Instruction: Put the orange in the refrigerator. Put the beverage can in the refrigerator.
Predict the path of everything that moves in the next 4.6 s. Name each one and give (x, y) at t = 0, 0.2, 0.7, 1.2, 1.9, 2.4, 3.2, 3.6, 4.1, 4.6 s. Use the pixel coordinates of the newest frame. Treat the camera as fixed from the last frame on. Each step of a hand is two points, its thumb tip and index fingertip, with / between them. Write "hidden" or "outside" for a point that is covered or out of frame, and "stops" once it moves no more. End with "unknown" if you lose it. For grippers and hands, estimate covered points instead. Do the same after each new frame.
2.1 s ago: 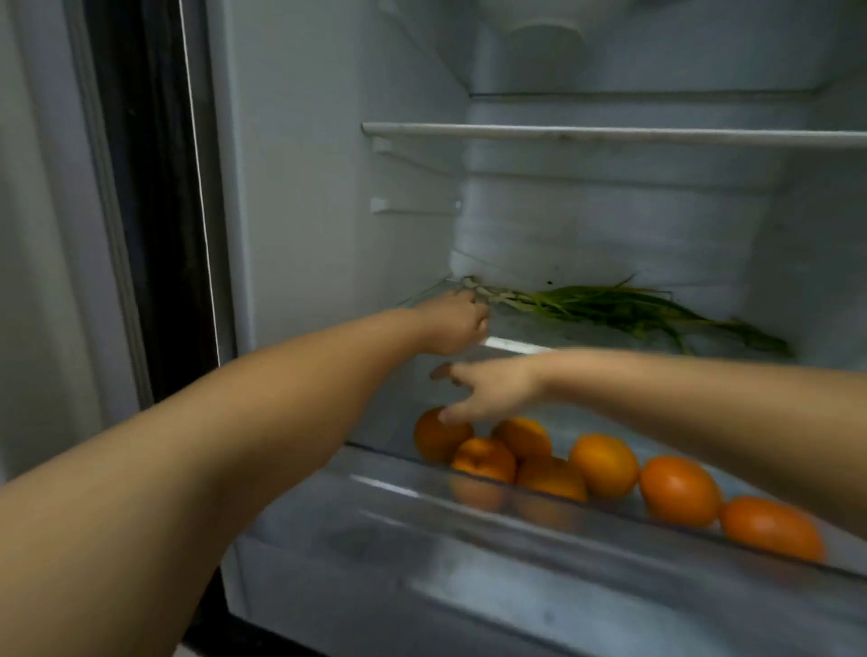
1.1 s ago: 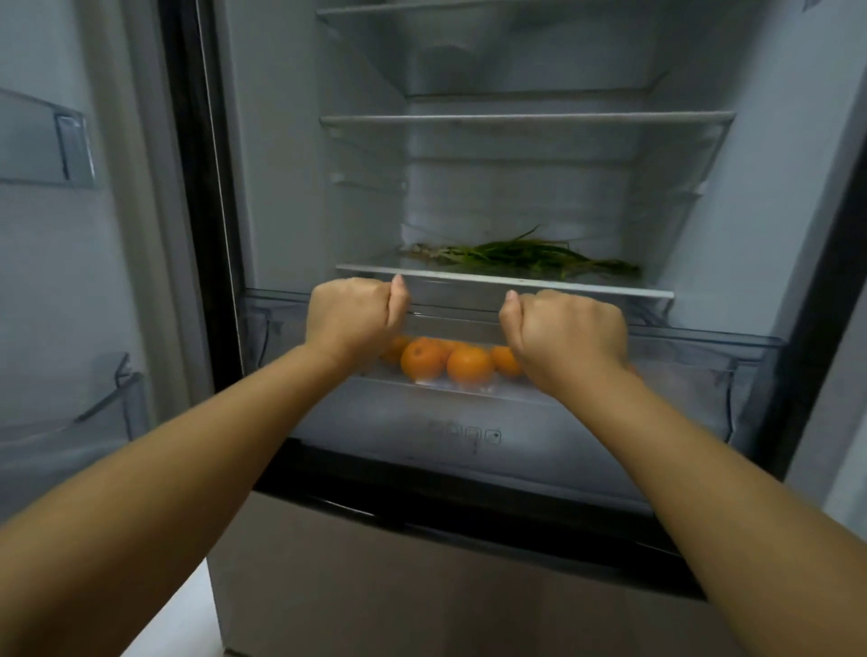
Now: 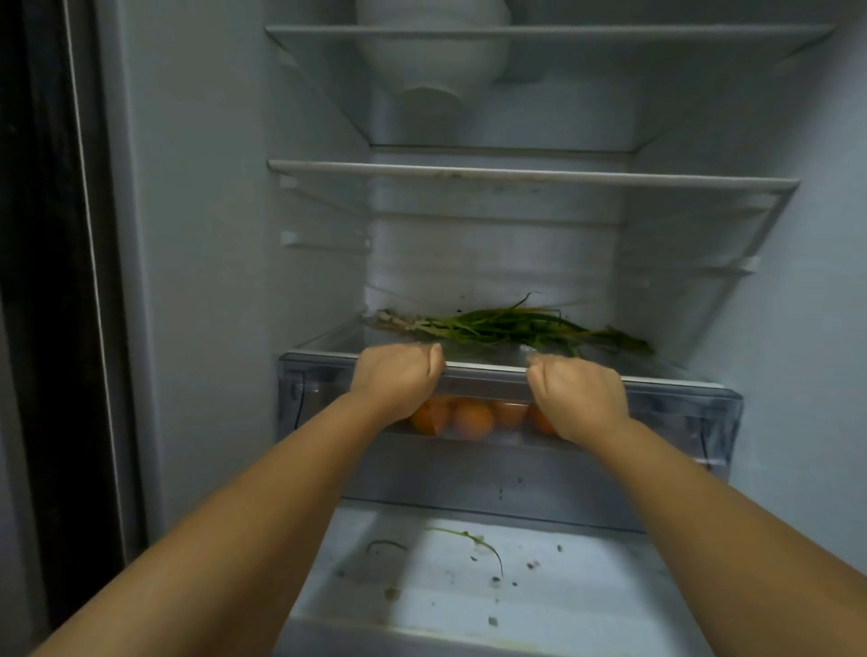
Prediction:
clear plastic crisper drawer: (504, 440) (499, 437) (490, 448) (508, 488) (508, 488) hidden hidden hidden hidden hidden
left hand: (437, 339)/(430, 359) (436, 339)/(428, 359) (432, 433)/(430, 405) outside unknown
right hand: (543, 366)/(536, 364) (536, 357)/(525, 344) (612, 492)/(597, 447) outside unknown

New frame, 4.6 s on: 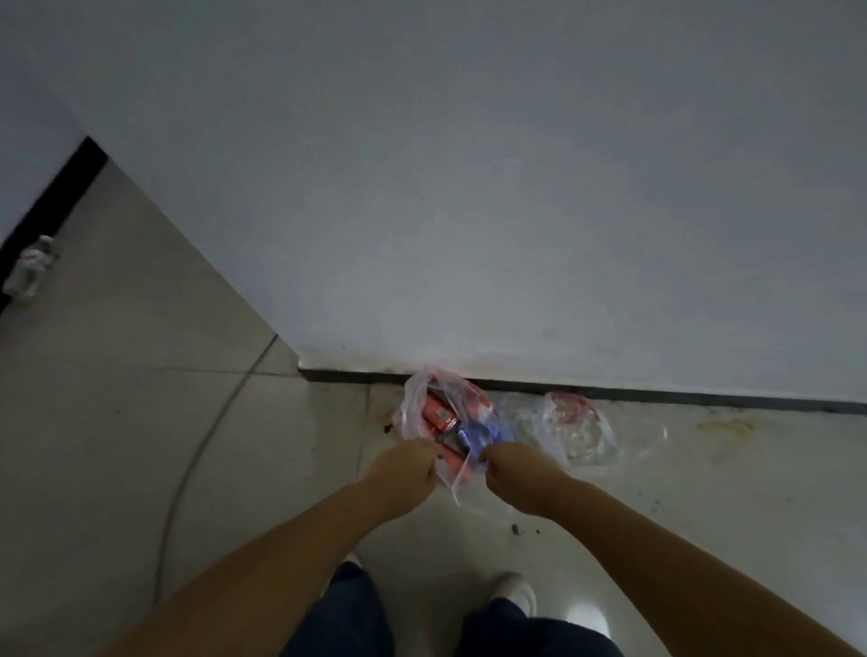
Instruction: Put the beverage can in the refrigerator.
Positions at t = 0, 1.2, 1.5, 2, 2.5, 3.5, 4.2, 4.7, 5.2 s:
red Coca-Cola can: (439, 413) (439, 413) (439, 413) (439, 413) (439, 413) (438, 414) (436, 402) (388, 386) (543, 372)
red Coca-Cola can: (473, 401) (473, 401) (473, 401) (473, 401) (473, 401) (474, 405) (480, 404) (481, 405) (680, 463)
left hand: (436, 461)/(442, 452) (410, 434)/(403, 421) (436, 411)/(434, 387) (420, 396)/(417, 399) (422, 393)/(425, 380) (435, 424)/(441, 397) (449, 412)/(434, 387) (413, 404)/(386, 369) (561, 430)/(549, 332)
right hand: (487, 464)/(479, 460) (503, 432)/(498, 400) (486, 388)/(488, 371) (502, 411)/(493, 397) (495, 407)/(494, 380) (473, 420)/(477, 389) (469, 416)/(491, 391) (463, 414)/(496, 384) (638, 476)/(724, 433)

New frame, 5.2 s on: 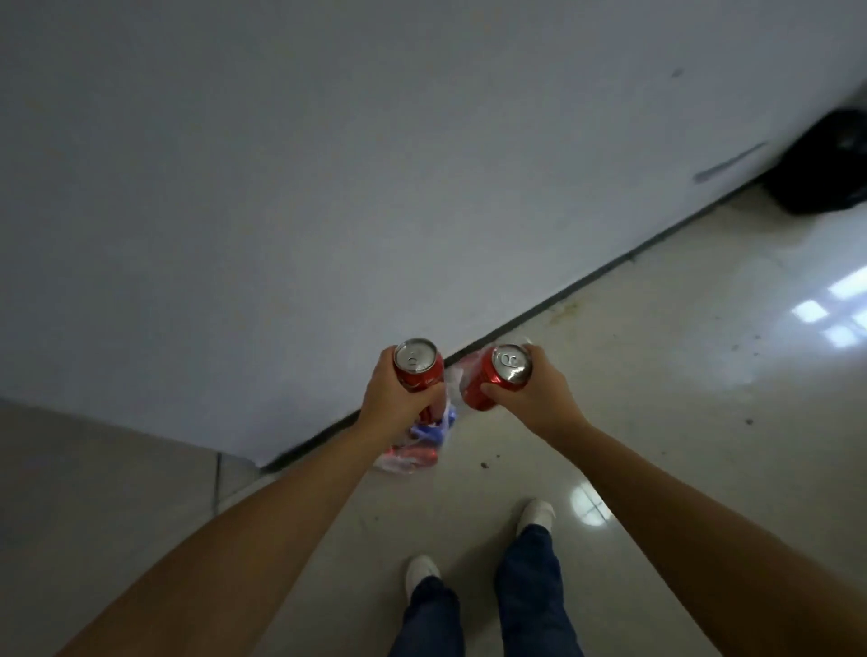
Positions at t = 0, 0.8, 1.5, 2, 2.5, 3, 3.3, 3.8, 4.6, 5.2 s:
red Coca-Cola can: (420, 375) outside hidden hidden hidden hidden hidden hidden hidden hidden
left hand: (446, 392)/(417, 349) outside unknown

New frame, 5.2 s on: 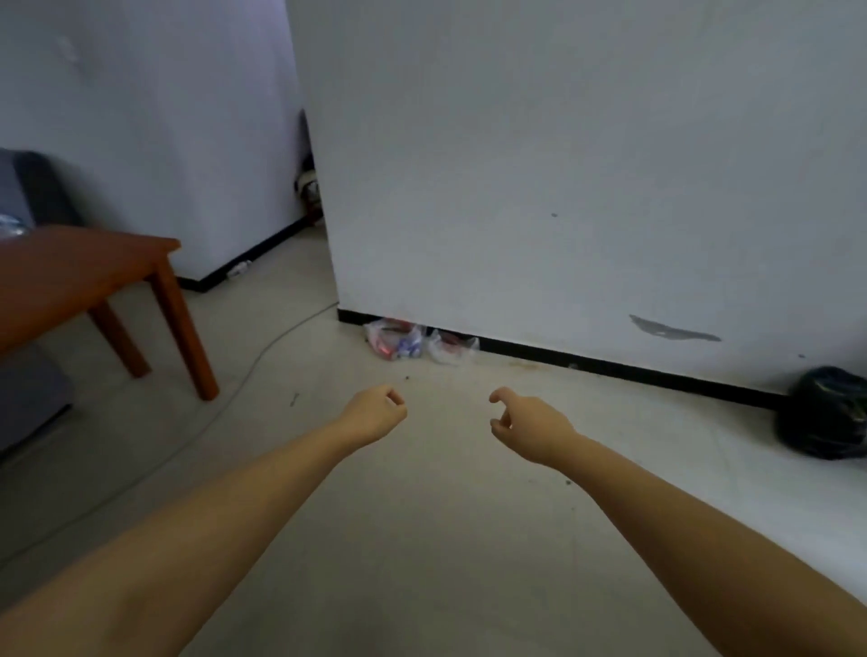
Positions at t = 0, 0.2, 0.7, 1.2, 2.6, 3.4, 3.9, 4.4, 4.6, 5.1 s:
blue Pepsi can: (404, 348) (404, 348) (404, 348) (404, 348) (404, 348) (398, 347) (394, 333) (389, 333) (391, 333) (376, 295)
blue Pepsi can: hidden hidden (364, 280) hidden hidden (412, 347) (405, 333) (404, 336) (403, 333) (398, 296)
left hand: (399, 407)/(402, 410) (347, 398)/(349, 401) (318, 301)/(322, 302) (304, 242)/(306, 246) (395, 334)/(396, 337) (401, 355)/(413, 354) (394, 338)/(398, 329) (390, 338)/(392, 330) (393, 336)/(394, 330) (380, 296)/(379, 297)
right hand: (490, 416)/(490, 394) (427, 396)/(429, 380) (372, 304)/(375, 303) (341, 243)/(344, 250) (405, 334)/(402, 333) (409, 352)/(420, 351) (403, 339)/(411, 330) (400, 345)/(408, 337) (398, 340)/(407, 334) (392, 300)/(402, 304)

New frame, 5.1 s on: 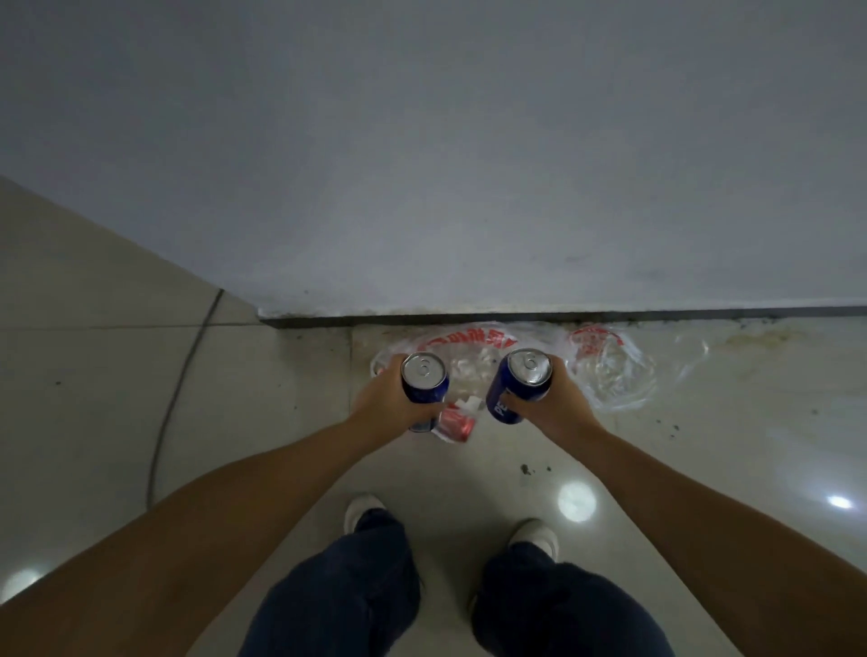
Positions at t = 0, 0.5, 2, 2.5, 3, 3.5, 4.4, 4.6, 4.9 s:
blue Pepsi can: (424, 387) (483, 401) hidden hidden hidden hidden hidden hidden hidden
blue Pepsi can: (519, 385) (739, 472) hidden hidden hidden hidden hidden hidden hidden
left hand: (452, 409)/(424, 368) (540, 476)/(480, 323) unknown
right hand: (497, 400)/(515, 367) (674, 503)/(723, 392) unknown

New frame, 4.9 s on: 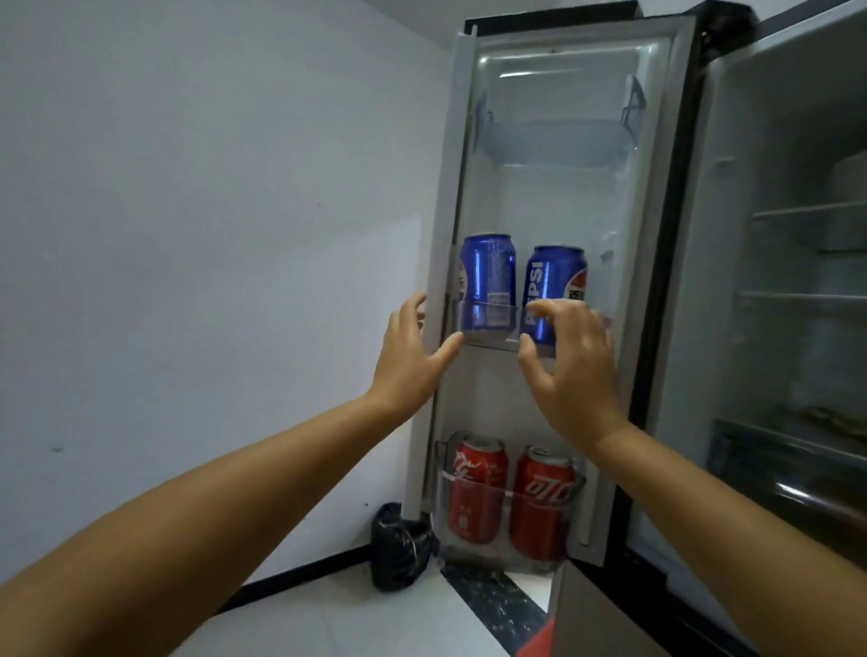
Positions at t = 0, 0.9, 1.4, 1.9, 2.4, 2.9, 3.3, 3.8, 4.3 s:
left hand: (463, 331)/(426, 294) outside outside outside outside outside outside outside outside
right hand: (525, 336)/(532, 307) outside outside outside outside outside outside outside outside

